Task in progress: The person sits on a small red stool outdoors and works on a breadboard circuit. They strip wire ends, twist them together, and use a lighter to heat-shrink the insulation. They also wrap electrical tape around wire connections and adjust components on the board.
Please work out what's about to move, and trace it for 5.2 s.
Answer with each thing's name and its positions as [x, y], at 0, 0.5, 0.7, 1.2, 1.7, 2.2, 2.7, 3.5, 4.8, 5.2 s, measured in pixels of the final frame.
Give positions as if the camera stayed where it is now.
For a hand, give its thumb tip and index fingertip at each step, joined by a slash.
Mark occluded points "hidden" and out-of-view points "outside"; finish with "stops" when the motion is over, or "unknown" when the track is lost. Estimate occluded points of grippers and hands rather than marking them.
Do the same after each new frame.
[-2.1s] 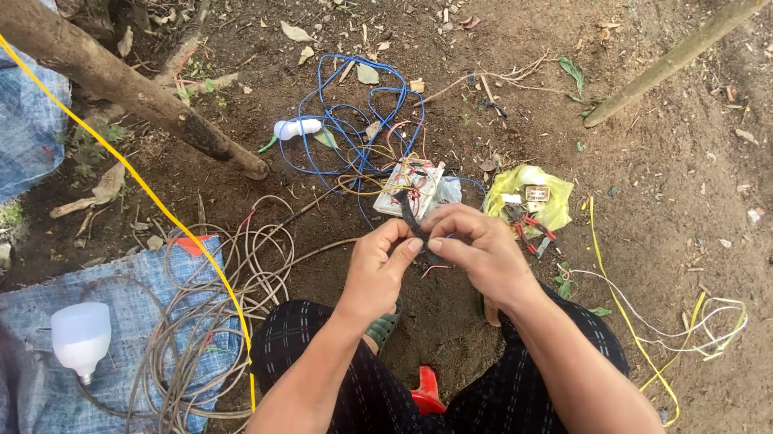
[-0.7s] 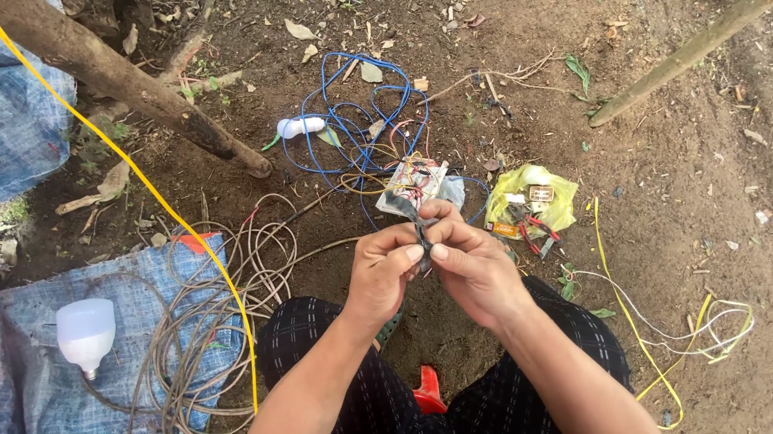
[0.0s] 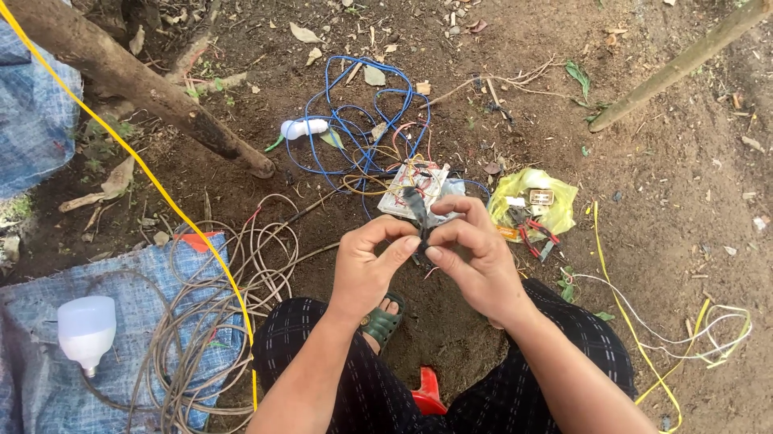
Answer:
black electrical tape strip: [420, 219] [409, 217] [406, 206] [414, 218] [423, 216] [425, 211] [415, 214] [416, 227] [401, 233] [400, 241]
left hand: [417, 243]/[417, 241] [406, 229]/[414, 227] [403, 227]/[411, 229] [418, 234]/[422, 239] [418, 235]/[426, 246] [412, 229]/[417, 227] [413, 229]/[421, 236] [417, 234]/[417, 242] [393, 234]/[400, 249] [391, 232]/[398, 249]
right hand: [427, 249]/[427, 250] [424, 238]/[418, 243] [433, 234]/[429, 222] [429, 238]/[425, 231] [440, 233]/[432, 237] [443, 233]/[440, 231] [436, 237]/[432, 235] [425, 233]/[427, 238] [416, 257]/[412, 257] [419, 252]/[407, 244]

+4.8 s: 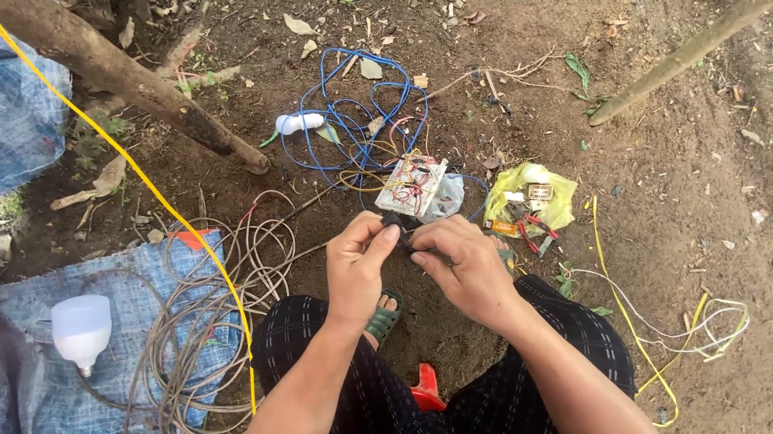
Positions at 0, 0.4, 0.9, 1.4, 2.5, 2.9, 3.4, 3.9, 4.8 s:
black electrical tape strip: [400, 228] [399, 236] [402, 230] [401, 232] [442, 240] [427, 237] [467, 218] [439, 246] [401, 224]
left hand: [391, 228]/[398, 244] [389, 226]/[396, 243] [393, 228]/[401, 239] [392, 217]/[400, 217] [432, 270]/[448, 253] [440, 249]/[441, 276] [409, 238]/[396, 272] [435, 264]/[434, 266] [405, 234]/[407, 251]
right hand: [415, 253]/[411, 253] [418, 248]/[406, 239] [416, 252]/[417, 258] [425, 248]/[412, 255] [448, 212]/[445, 226] [429, 226]/[426, 241] [470, 215]/[472, 226] [442, 231]/[444, 240] [420, 233]/[418, 231]

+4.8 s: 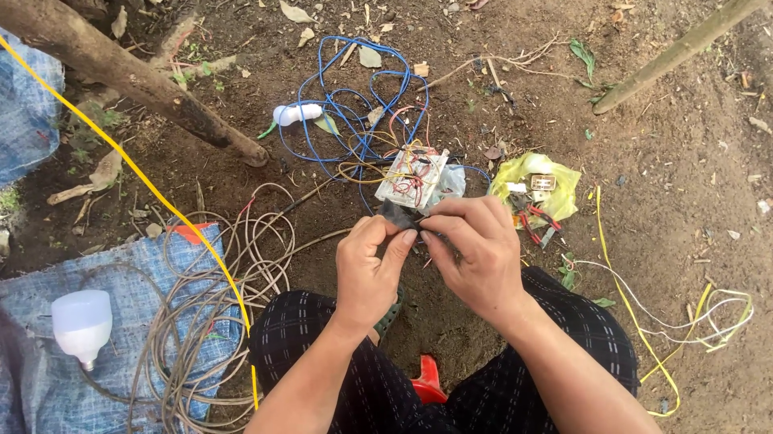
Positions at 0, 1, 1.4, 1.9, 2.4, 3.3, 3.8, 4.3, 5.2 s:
black electrical tape strip: [403, 217] [400, 221] [397, 221] [405, 231] [406, 226] [414, 235] [406, 227] [407, 225] [413, 226]
left hand: [407, 228]/[410, 244] [415, 237]/[413, 258] [414, 235]/[413, 252] [420, 238]/[419, 252] [418, 239]/[422, 251] [426, 242]/[426, 252] [416, 229]/[416, 246] [405, 229]/[407, 252] [424, 240]/[415, 251]

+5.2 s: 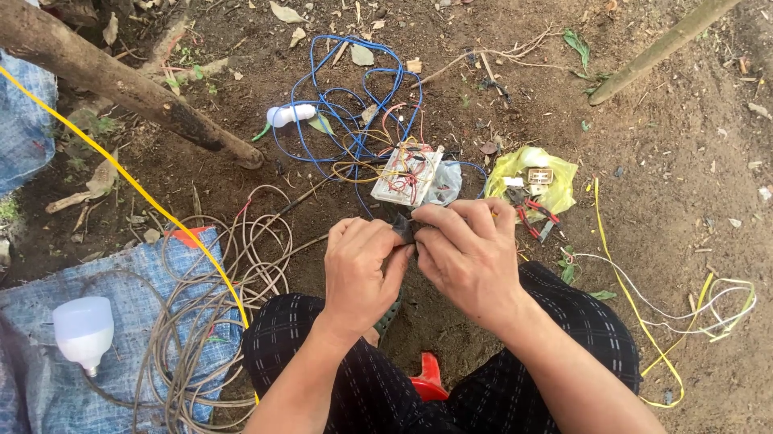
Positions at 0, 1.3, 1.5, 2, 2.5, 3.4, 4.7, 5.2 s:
black electrical tape strip: [403, 227] [407, 235] [405, 238] [398, 236] [404, 245] [400, 237] [406, 241] [410, 248]
left hand: [415, 241]/[407, 252] [411, 248]/[409, 260] [411, 247]/[407, 260] [409, 248]/[405, 259] [412, 248]/[409, 264] [396, 232]/[400, 247] [405, 238]/[407, 253] [412, 244]/[414, 253]

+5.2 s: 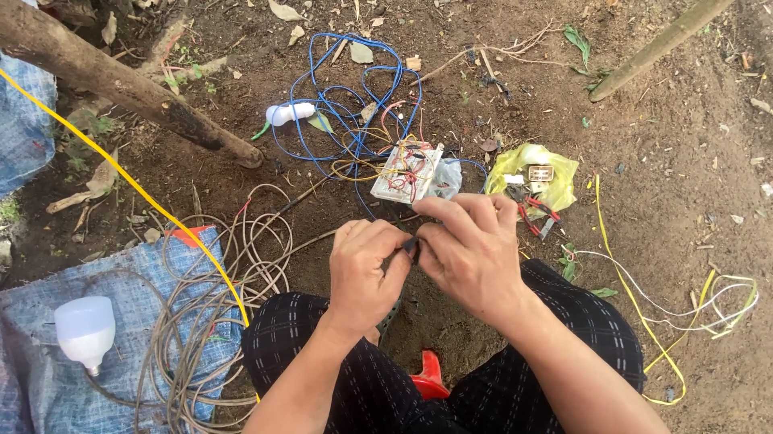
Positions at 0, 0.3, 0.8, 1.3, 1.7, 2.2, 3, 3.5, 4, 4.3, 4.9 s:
black electrical tape strip: [411, 247] [409, 244] [413, 252] [428, 231] [421, 227] [414, 223] [403, 228] [409, 237] [414, 240] [414, 247] [436, 247]
left hand: [413, 243]/[415, 252] [406, 239]/[407, 251] [412, 245]/[410, 263] [430, 252]/[428, 254] [420, 246]/[420, 254] [414, 238]/[413, 252] [403, 231]/[405, 250] [404, 235]/[405, 245] [412, 247]/[411, 253] [412, 248]/[414, 260] [427, 264]/[431, 277]
right hand: [424, 230]/[422, 237] [426, 234]/[423, 236] [429, 253]/[425, 255] [440, 239]/[437, 244] [426, 245]/[421, 236] [426, 244]/[420, 240] [414, 249]/[408, 248] [416, 248]/[410, 256] [426, 246]/[425, 254] [424, 253]/[422, 267] [457, 213]/[421, 242]

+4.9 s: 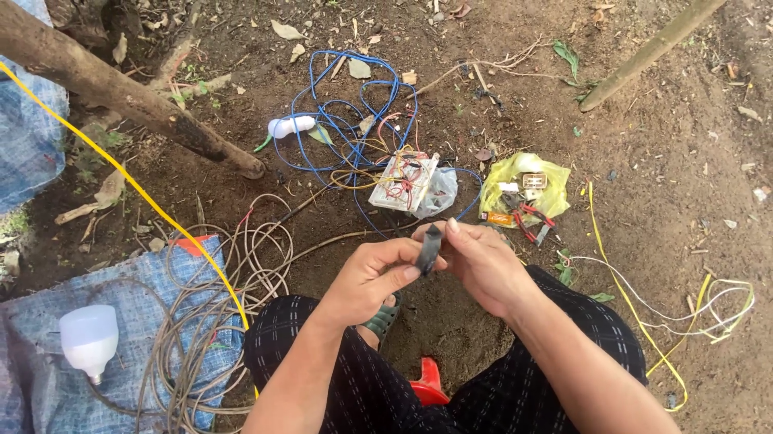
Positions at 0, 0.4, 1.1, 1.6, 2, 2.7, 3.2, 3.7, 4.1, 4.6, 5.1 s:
black electrical tape strip: [429, 250] [433, 245] [535, 206] [488, 210] [457, 213] [413, 231] [409, 225] [397, 210] stops
thin yellow breadboard wire: [335, 180] [335, 180] [335, 180] [335, 180] [349, 178] [356, 159] [354, 164] [354, 165] [351, 171] [346, 177] [347, 176]
left hand: [420, 267]/[424, 279] [419, 268]/[422, 277] [410, 243]/[405, 268] [368, 219]/[373, 215] [399, 207]/[400, 207] [404, 198]/[403, 195] [393, 201]/[389, 193] [392, 203]/[388, 193] [391, 203]/[384, 186] [387, 209]/[380, 193] [387, 214]/[386, 209]
right hand: [450, 215]/[415, 245] [448, 226]/[431, 230] [543, 203]/[535, 199] [494, 208]/[489, 205] [462, 208]/[457, 208] [414, 228]/[412, 233] [410, 222]/[408, 227] [398, 212]/[398, 216] [397, 212]/[396, 215] [393, 217]/[390, 221] [395, 212]/[392, 214]

